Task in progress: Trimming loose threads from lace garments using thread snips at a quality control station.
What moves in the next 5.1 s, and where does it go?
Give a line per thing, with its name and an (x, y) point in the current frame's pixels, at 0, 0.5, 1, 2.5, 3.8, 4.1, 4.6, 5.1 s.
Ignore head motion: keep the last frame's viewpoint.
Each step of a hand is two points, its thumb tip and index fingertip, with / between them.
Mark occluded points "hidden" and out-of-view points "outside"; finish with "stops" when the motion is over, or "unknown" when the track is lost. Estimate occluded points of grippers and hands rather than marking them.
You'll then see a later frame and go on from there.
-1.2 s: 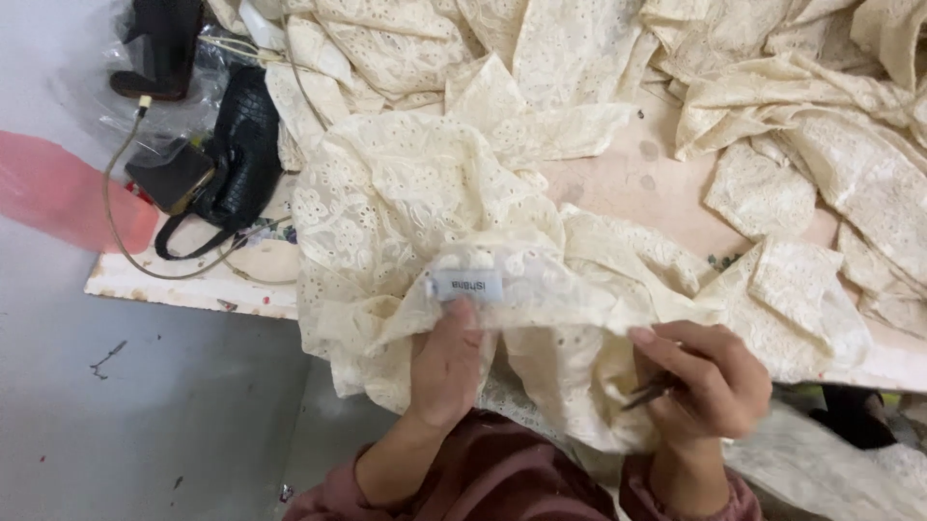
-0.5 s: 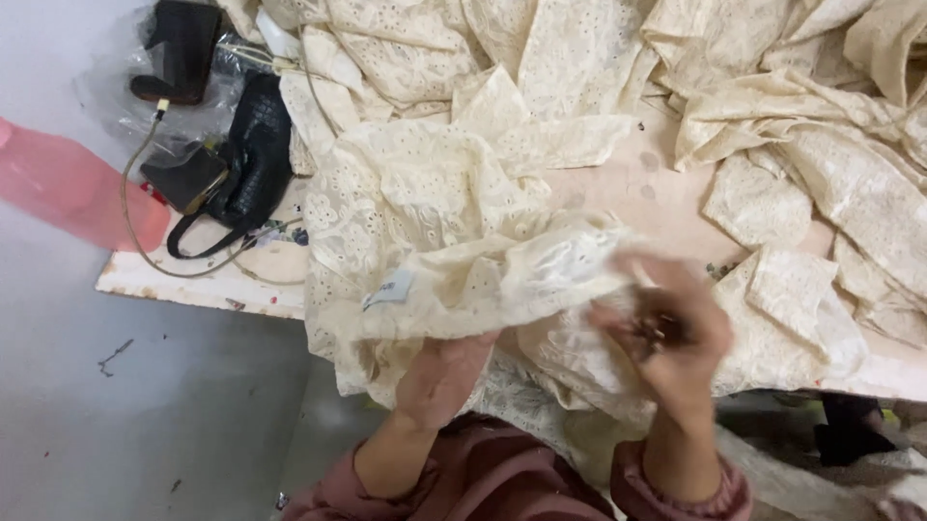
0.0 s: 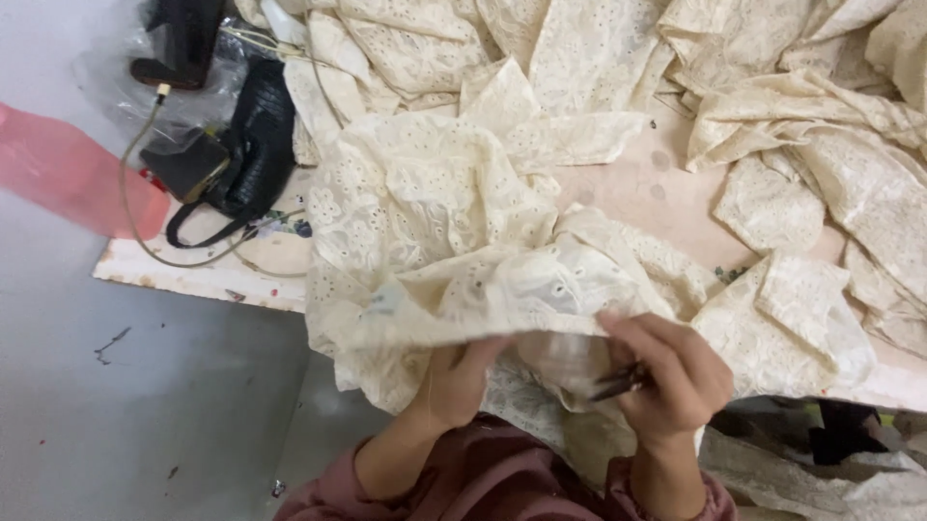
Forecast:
cream eyelet lace garment: (478, 275) (473, 283) (477, 283) (535, 281) (502, 314) (496, 287) (480, 275) (493, 249)
dark metal thread snips: (620, 382) (632, 386) (606, 426) hidden (681, 339) (680, 320) (686, 312) (693, 294)
left hand: (526, 343)/(550, 360) (521, 356)/(482, 397) (562, 351)/(566, 379) (551, 403)/(555, 385) (526, 277)/(487, 274) (445, 261)/(442, 285) (588, 256)/(585, 253) (618, 257)/(611, 268)
right hand: (608, 339)/(612, 326) (619, 336)/(615, 334) (583, 390)/(602, 365) (814, 417)/(789, 422) (620, 314)/(634, 283) (663, 264)/(662, 273) (644, 286)/(644, 276) (651, 270)/(639, 270)

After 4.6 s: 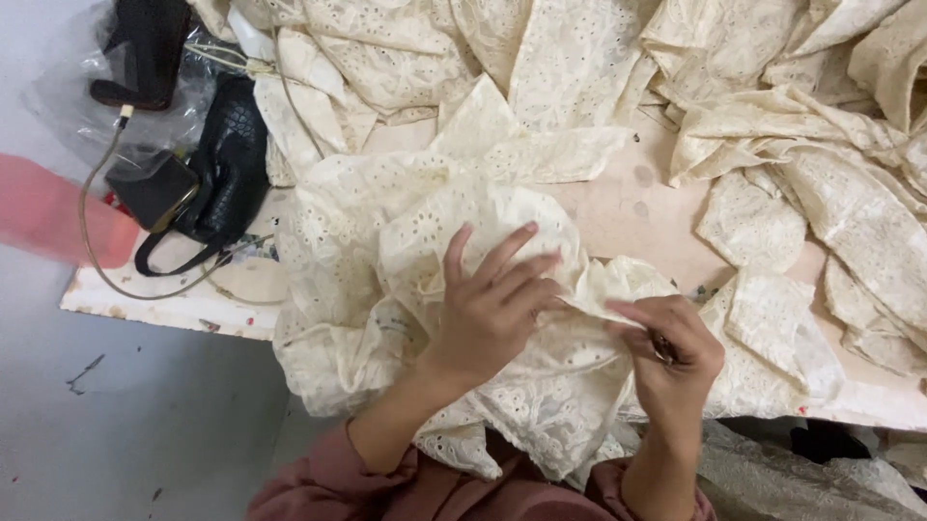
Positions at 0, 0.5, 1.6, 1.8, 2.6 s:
cream eyelet lace garment: (456, 311) (468, 291) (462, 283) (464, 288) (473, 287)
dark metal thread snips: (663, 347) (669, 336) (688, 327) (665, 335) (698, 295)
left hand: (564, 297)/(562, 293) (593, 304)/(587, 311) (548, 323)/(563, 318) (577, 306)/(543, 304) (376, 350)/(396, 363)
right hand: (622, 318)/(622, 310) (628, 309)/(616, 310) (643, 305)/(641, 304) (625, 309)/(624, 311) (668, 275)/(665, 284)

